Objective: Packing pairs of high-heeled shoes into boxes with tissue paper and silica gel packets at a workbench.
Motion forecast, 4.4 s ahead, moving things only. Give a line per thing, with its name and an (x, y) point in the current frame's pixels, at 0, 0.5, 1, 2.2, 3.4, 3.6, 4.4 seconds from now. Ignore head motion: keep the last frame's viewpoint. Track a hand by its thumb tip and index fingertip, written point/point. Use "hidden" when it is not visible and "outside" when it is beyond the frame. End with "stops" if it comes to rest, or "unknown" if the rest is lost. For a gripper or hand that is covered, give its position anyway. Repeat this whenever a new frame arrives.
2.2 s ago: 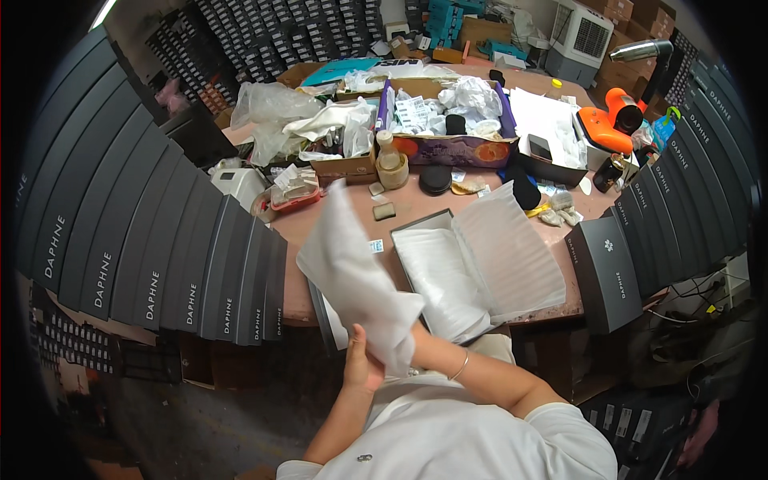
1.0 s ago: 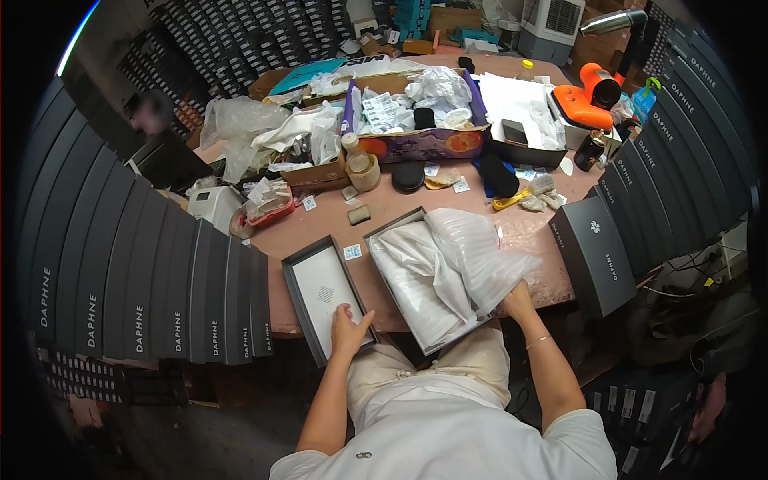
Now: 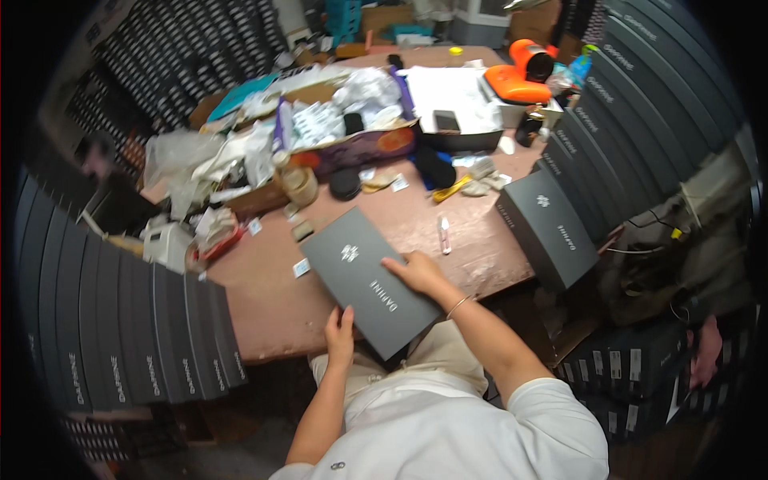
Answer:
dark grey shoebox base: (374, 300) (510, 247) (528, 228) stops
grey DAPHNE shoebox lid: (370, 281) (511, 229) (569, 207) stops
dark grey shoebox base: hidden hidden hidden hidden (392, 333) (365, 288) (365, 288)
grey DAPHNE shoebox lid: hidden hidden hidden hidden (365, 269) (316, 284) (270, 317)
white ribbed foam sheet: hidden hidden hidden hidden hidden (371, 283) (299, 298)
left hand: (348, 309)/(352, 303) (485, 300)/(472, 259) (387, 331)/(390, 320) (381, 332)/(381, 320) (313, 318)/(312, 304) (267, 335)/(268, 300) (371, 310)/(348, 289)
right hand: (385, 263)/(399, 264) (547, 219)/(540, 205) (625, 251)/(632, 245) unknown

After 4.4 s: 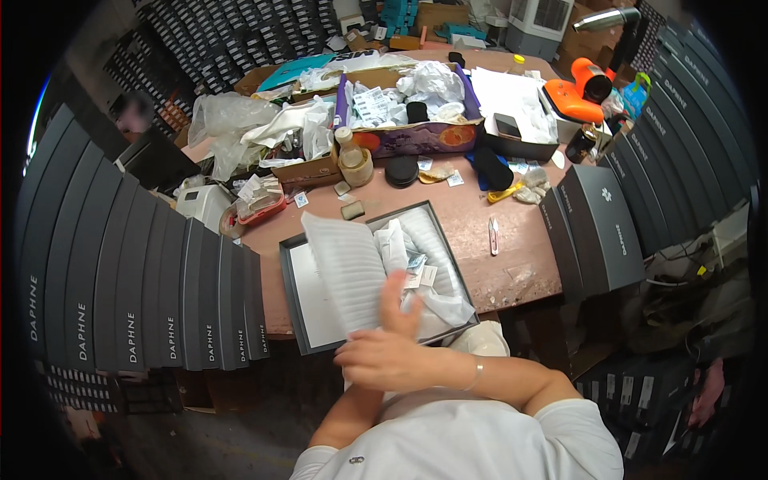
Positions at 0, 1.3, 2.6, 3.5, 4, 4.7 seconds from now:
dark grey shoebox base: (420, 274) (420, 274) (424, 276) (412, 272) (396, 279) (396, 279)
white ribbed foam sheet: (354, 274) (398, 279) (451, 251) (408, 272) (390, 280) (397, 272)
bunch of silica gel packets: (419, 271) (377, 297) (403, 268) stops
glittery beige high-heeled shoe: hidden hidden (423, 261) (423, 261) (399, 261) (365, 276)
glittery beige high-heeled shoe: (414, 266) (484, 231) hidden (466, 254) stops
white tissue shoe bag: hidden hidden (424, 264) (424, 264) (402, 265) (369, 279)
white tissue shoe bag: (418, 274) (485, 238) hidden (465, 256) stops
left hand: (417, 298)/(398, 273) (372, 289)/(374, 273) (407, 296)/(394, 292) (384, 287)/(385, 271) (376, 291)/(367, 274) (375, 289)/(382, 276)
right hand: (361, 380)/(352, 373) (488, 257)/(489, 248) (500, 298)/(495, 300) (449, 246)/(442, 256) (414, 259)/(403, 222) (392, 329)/(396, 312)

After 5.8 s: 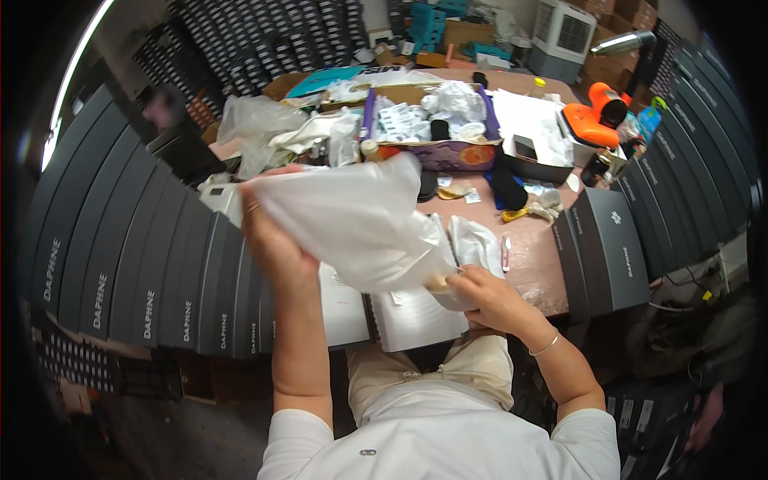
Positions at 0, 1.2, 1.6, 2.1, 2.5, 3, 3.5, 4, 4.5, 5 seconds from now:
glittery beige high-heeled shoe: (434, 278) (392, 336) (387, 338) (379, 332) (372, 333) (387, 343) (372, 321) (378, 338) (378, 344) (369, 345)
white tissue shoe bag: (350, 223) (396, 256) stops
crumpled white toe stuffing: hidden (388, 303) (384, 313) (398, 322) (398, 272) stops
white teardrop toe insert: hidden hidden hidden (367, 315) (365, 314) (387, 310) (412, 275) stops
left hand: (239, 188)/(276, 175) (385, 339)/(397, 322) (395, 349)/(382, 322) (374, 342)/(371, 322) (373, 344)/(377, 328) (390, 351)/(385, 329) (354, 325)/(369, 311) (336, 286)/(352, 278) (334, 297)/(355, 293) (325, 312)/(356, 306)
right hand: (466, 311)/(451, 278) (409, 319)/(395, 296) (381, 331)/(384, 298) (399, 328)/(393, 299) (394, 304)/(385, 288) (387, 328)/(388, 319) (367, 322)/(367, 300) (342, 350)/(344, 306) (337, 349)/(342, 313) (333, 340)/(341, 313)

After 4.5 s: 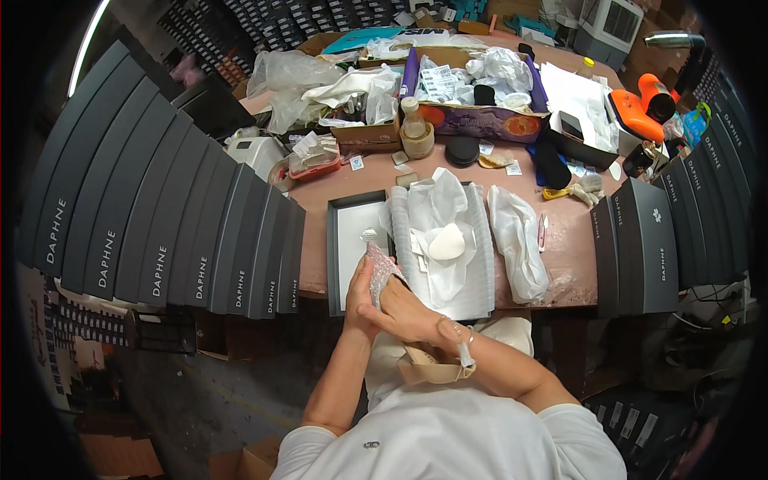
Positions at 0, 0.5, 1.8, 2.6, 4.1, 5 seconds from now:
glittery beige high-heeled shoe: (403, 314) (393, 315) (396, 309) (395, 313) (338, 244) (338, 244)
glittery beige high-heeled shoe: (517, 244) (517, 244) (517, 244) (517, 244) (519, 238) (395, 252)
white tissue shoe bag: (517, 245) (517, 245) (517, 245) (517, 245) (519, 240) (391, 284)
crumpled white toe stuffing: (433, 240) (433, 240) (430, 246) (389, 287) hidden hidden
white teardrop toe insert: (446, 244) (446, 244) (387, 290) hidden hidden hidden
left hand: (361, 260)/(383, 257) (350, 275)/(383, 271) (388, 299)/(403, 294) (381, 301)/(399, 299) (402, 262)/(385, 234) (337, 283)/(363, 264)
right hand: (358, 316)/(368, 278) (355, 306)/(367, 278) (434, 269)/(421, 253) (433, 272)/(430, 238) (523, 290)/(533, 261) (408, 329)/(399, 304)

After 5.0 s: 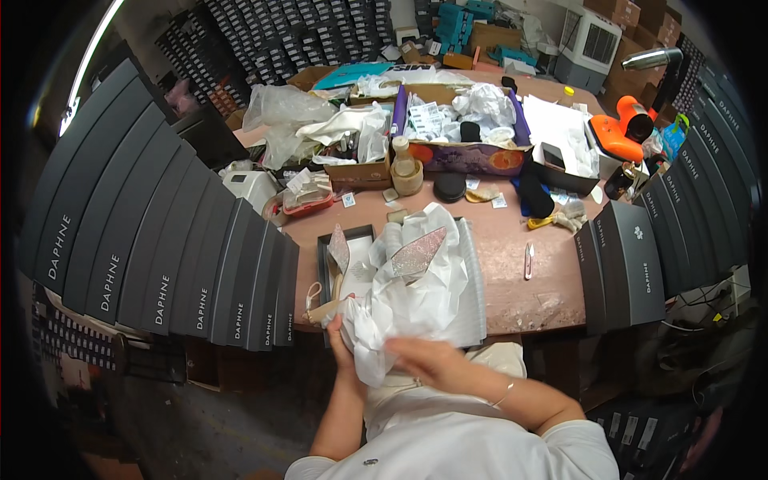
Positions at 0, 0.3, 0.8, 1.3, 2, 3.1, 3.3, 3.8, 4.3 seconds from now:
glittery beige high-heeled shoe: (390, 286) (405, 313) (515, 213) (426, 334) (402, 320) (402, 341) (394, 345) (380, 348) (385, 342)
white tissue shoe bag: (390, 314) (387, 338) (435, 268) (427, 266) stops
crumpled white toe stuffing: hidden hidden (536, 240) (433, 295) (401, 304) (437, 267) (437, 267) (437, 267) (450, 245)
left hand: (335, 315)/(358, 297) (327, 291)/(361, 287) (459, 310)/(453, 309) (413, 347)/(433, 325) (409, 347)/(395, 317) (361, 285)/(362, 271) (348, 288)/(351, 275) (339, 319)/(378, 313) (349, 312)/(389, 307)
right hand: (405, 357)/(396, 333) (448, 319)/(437, 276) (532, 250)/(538, 230) (443, 307)/(442, 276) (406, 328)/(403, 299) (359, 353)/(364, 301) (352, 344)/(358, 302) (406, 345)/(397, 331) (441, 261)/(443, 236)

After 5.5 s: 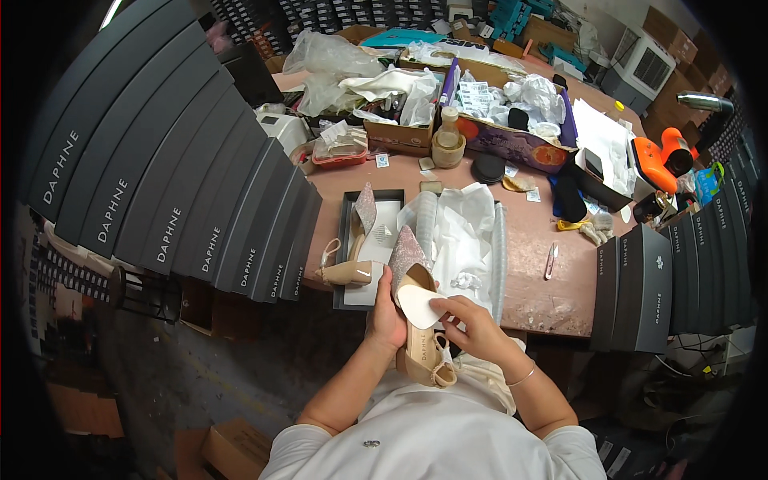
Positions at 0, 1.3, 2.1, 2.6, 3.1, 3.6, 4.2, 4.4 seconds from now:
glittery beige high-heeled shoe: (356, 240) (356, 240) (356, 240) (356, 240) (385, 236) (393, 221) (417, 311) (417, 310)
glittery beige high-heeled shoe: (418, 310) (418, 328) (427, 317) (473, 271) (464, 277) (473, 240) (466, 299) (465, 301)
crumpled white toe stuffing: (464, 280) hidden (432, 291) hidden hidden hidden hidden hidden
left hand: (385, 267)/(427, 270) (399, 294)/(423, 297) (411, 288)/(440, 295) (346, 262)/(327, 243) (362, 264)/(377, 242) (374, 240)/(380, 223) (406, 274)/(431, 273) (405, 275)/(429, 273)
right hand: (446, 315)/(439, 300) (428, 286)/(420, 260) (428, 297)/(436, 263) (472, 244)/(479, 215) (467, 288)/(452, 278) (483, 260)/(474, 245) (481, 271)/(457, 267) (478, 273)/(453, 269)

